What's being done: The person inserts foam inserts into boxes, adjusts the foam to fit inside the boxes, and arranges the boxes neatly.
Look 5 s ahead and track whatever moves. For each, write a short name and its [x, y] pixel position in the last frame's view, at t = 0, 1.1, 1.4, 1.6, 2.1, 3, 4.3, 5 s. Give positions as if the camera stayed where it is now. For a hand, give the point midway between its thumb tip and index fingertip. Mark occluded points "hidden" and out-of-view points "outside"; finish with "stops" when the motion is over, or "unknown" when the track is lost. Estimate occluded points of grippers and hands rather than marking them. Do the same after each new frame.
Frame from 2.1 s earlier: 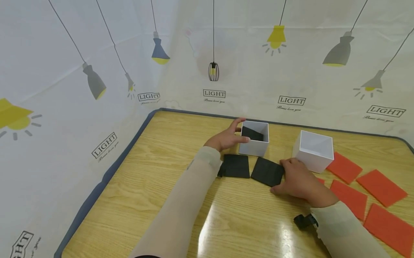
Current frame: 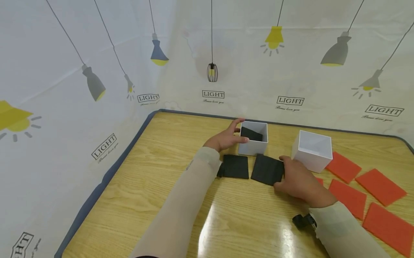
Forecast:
black foam square: [268, 170] [267, 171] [267, 170] [267, 169] [267, 166] [263, 151] [258, 132] [256, 129]
right hand: [274, 170] [269, 171] [270, 170] [270, 169] [270, 166] [266, 151] [261, 133] [260, 130]

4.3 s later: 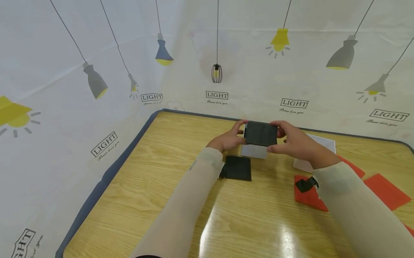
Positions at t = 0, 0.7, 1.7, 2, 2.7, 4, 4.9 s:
black foam square: [261, 134] [259, 131] [258, 131] [258, 131] [257, 131] [254, 125] [255, 129]
right hand: [265, 135] [263, 132] [261, 131] [258, 138] [257, 147] [243, 145] [247, 144]

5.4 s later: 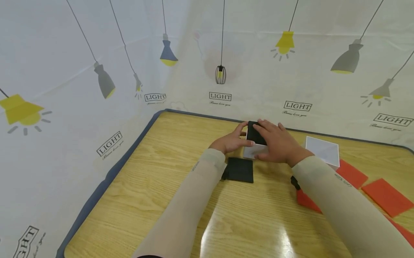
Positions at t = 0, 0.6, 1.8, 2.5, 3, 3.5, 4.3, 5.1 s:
right hand: [252, 140] [252, 141] [248, 142] [250, 147] [252, 150] [251, 147] [253, 154] [247, 165]

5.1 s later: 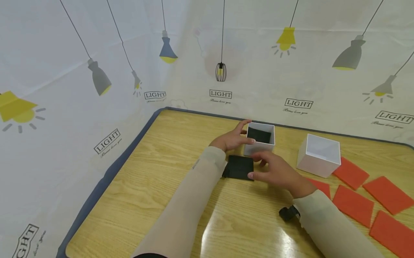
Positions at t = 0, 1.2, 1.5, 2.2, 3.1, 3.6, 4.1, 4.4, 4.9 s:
black foam square: [241, 168] [241, 168] [241, 168] [243, 169] [256, 162] [261, 154] [265, 151] [266, 140] [265, 132]
right hand: [248, 164] [246, 168] [246, 168] [248, 169] [262, 162] [267, 152] [271, 149] [272, 139] [271, 132]

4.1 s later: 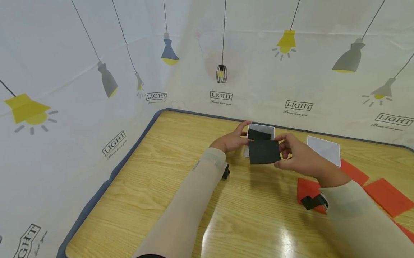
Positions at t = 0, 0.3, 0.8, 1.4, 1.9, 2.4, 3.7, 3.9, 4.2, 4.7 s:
black foam square: [265, 152] [266, 141] [265, 134] [262, 133] [261, 133] [260, 133] [257, 134] [260, 136] stops
right hand: [271, 150] [272, 141] [271, 134] [267, 133] [262, 136] [258, 136] [253, 146] [261, 156] [285, 176] [310, 194]

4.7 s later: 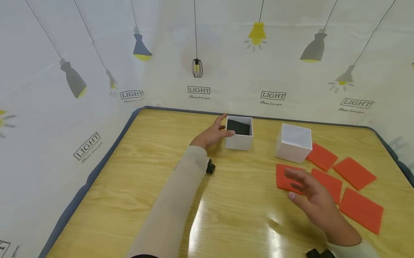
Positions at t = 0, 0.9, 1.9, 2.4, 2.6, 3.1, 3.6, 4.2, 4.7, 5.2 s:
left hand: [230, 123] [258, 108] [286, 130] stops
right hand: [285, 179] [289, 177] [287, 179] [286, 180] [286, 181] [292, 174] [300, 165] [296, 173] [295, 176] [293, 178]

